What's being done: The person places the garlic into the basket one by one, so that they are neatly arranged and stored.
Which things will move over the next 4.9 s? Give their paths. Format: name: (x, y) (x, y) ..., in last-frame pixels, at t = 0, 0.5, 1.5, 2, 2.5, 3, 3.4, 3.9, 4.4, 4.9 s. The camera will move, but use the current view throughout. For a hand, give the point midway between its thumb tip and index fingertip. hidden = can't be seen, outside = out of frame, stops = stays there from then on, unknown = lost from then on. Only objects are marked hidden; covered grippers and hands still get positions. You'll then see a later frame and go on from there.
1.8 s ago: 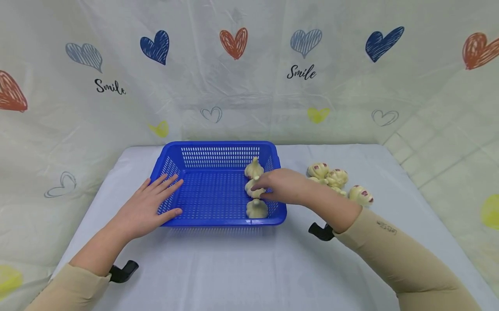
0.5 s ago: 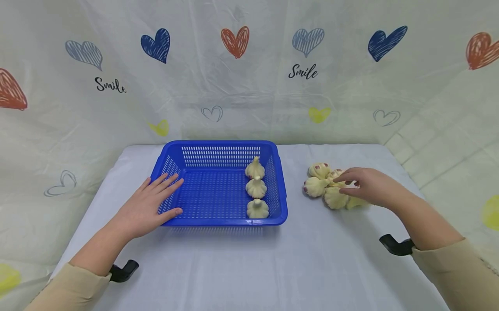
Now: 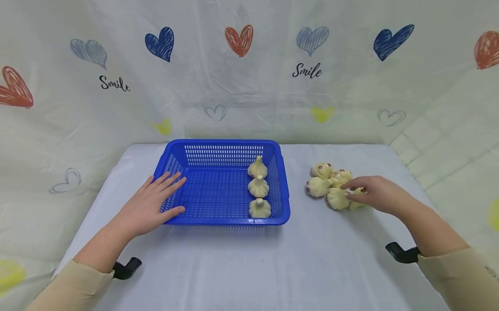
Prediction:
white garlic bulb: (338, 199) (340, 199) (326, 180) (302, 165) (272, 155) (245, 159) (241, 163) (239, 166) (237, 170) (237, 172)
right hand: (352, 196) (354, 194) (342, 175) (318, 157) (283, 145) (251, 151) (244, 155) (244, 158) (243, 161) (241, 163)

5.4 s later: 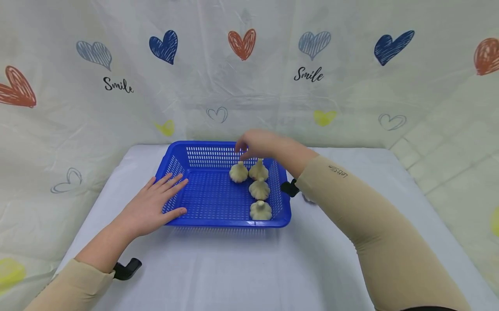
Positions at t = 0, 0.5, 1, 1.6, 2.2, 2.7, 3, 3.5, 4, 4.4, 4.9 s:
white garlic bulb: (310, 198) (310, 198) (310, 198) (310, 198) (311, 192) (313, 192) (312, 193) (305, 182) (285, 163) (265, 160) (246, 169)
right hand: (245, 158) (275, 156) (309, 177) (325, 190) (324, 191) (326, 189) (325, 189) (318, 178) (302, 158) (280, 152) (254, 161)

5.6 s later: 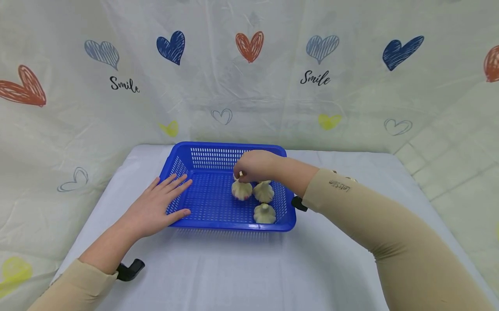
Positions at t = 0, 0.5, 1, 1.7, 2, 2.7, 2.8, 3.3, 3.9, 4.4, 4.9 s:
right hand: (245, 182) (248, 184) (249, 184) (261, 167) (277, 170) (332, 192) (342, 194) (368, 204) (371, 215) (369, 219) (367, 220)

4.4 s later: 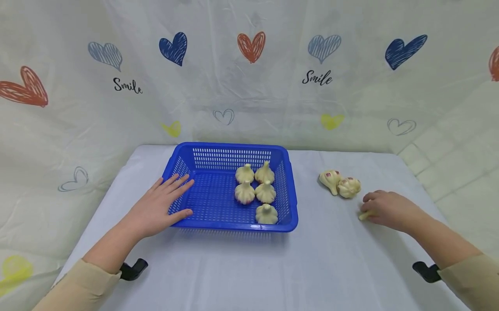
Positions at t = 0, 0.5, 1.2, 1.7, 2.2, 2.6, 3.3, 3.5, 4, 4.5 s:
white garlic bulb: (371, 210) (368, 213) (365, 202) (352, 195) (326, 179) (297, 177) (257, 191) (249, 195) (245, 210) (244, 213)
right hand: (372, 220) (370, 220) (362, 202) (351, 190) (332, 177) (308, 172) (266, 184) (258, 188) (251, 203) (253, 210)

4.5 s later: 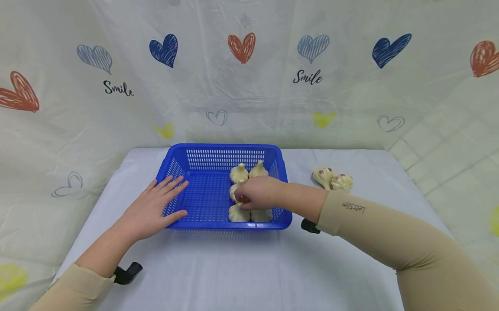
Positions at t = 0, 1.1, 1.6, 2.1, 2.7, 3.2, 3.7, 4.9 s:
right hand: (247, 209) (254, 191) (292, 178) (339, 179) (343, 178) (345, 183) (352, 189) (347, 191)

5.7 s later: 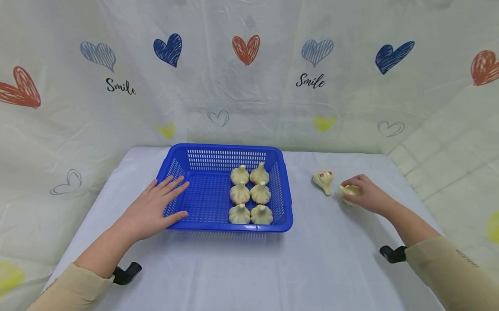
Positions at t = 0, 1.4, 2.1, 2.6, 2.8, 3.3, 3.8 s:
white garlic bulb: (351, 194) (349, 194) (345, 181) (307, 169) (285, 169) (242, 173) (225, 168)
right hand: (348, 193) (355, 185) (353, 172) (314, 160) (293, 159) (249, 164) (229, 160)

